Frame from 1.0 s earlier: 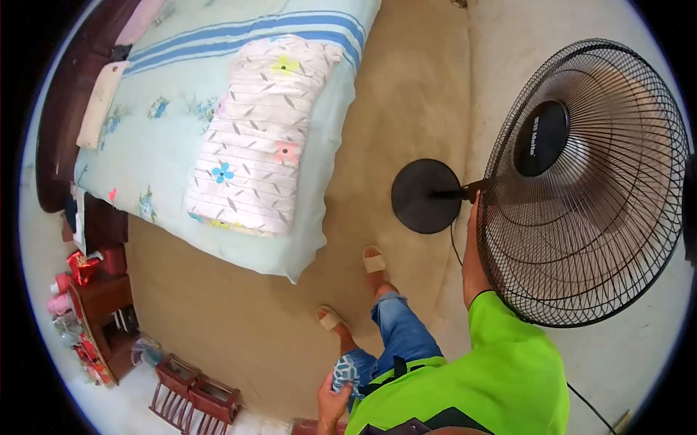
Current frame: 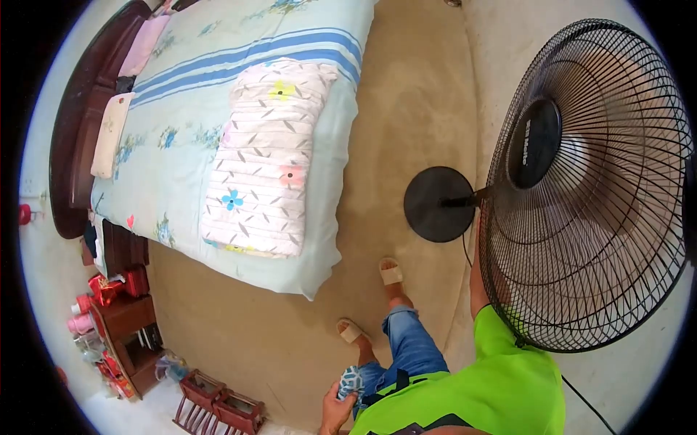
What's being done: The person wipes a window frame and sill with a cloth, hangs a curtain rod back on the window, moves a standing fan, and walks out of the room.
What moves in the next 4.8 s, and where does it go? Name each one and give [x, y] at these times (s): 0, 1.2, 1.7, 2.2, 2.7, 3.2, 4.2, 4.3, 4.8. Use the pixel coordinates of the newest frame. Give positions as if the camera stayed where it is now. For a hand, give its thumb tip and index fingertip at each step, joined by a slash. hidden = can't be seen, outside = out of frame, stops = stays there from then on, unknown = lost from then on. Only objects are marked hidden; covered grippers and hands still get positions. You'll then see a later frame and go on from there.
black standing fan: [572, 190] [540, 175] [540, 175] [540, 175] [540, 175] [540, 175] hidden hidden hidden
blue and white patterned cloth: [350, 383] [411, 418] outside outside [330, 425] outside outside outside outside
left hand: [356, 393]/[351, 383] [391, 430]/[408, 415] unknown
right hand: [477, 206]/[483, 207] [432, 423]/[435, 401] outside outside [335, 427]/[334, 422] outside outside outside outside

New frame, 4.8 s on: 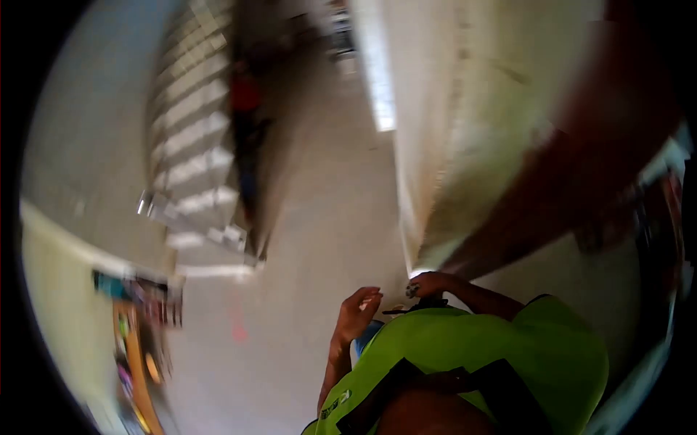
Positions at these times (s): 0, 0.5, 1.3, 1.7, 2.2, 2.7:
blue and white patterned cloth: [414, 289] [417, 388] outside [295, 427] [270, 416] [240, 433]
red wooden door with a pink ribbed side: [577, 169] [555, 174] [617, 346] [563, 391] [497, 433] [497, 433]
left hand: [379, 302]/[378, 293] [495, 273]/[505, 240] outside outside [357, 410]/[360, 410] outside
right hand: [416, 297]/[408, 286] [419, 382]/[425, 382] outside [300, 431]/[301, 430] [273, 420]/[274, 417] outside/[243, 434]

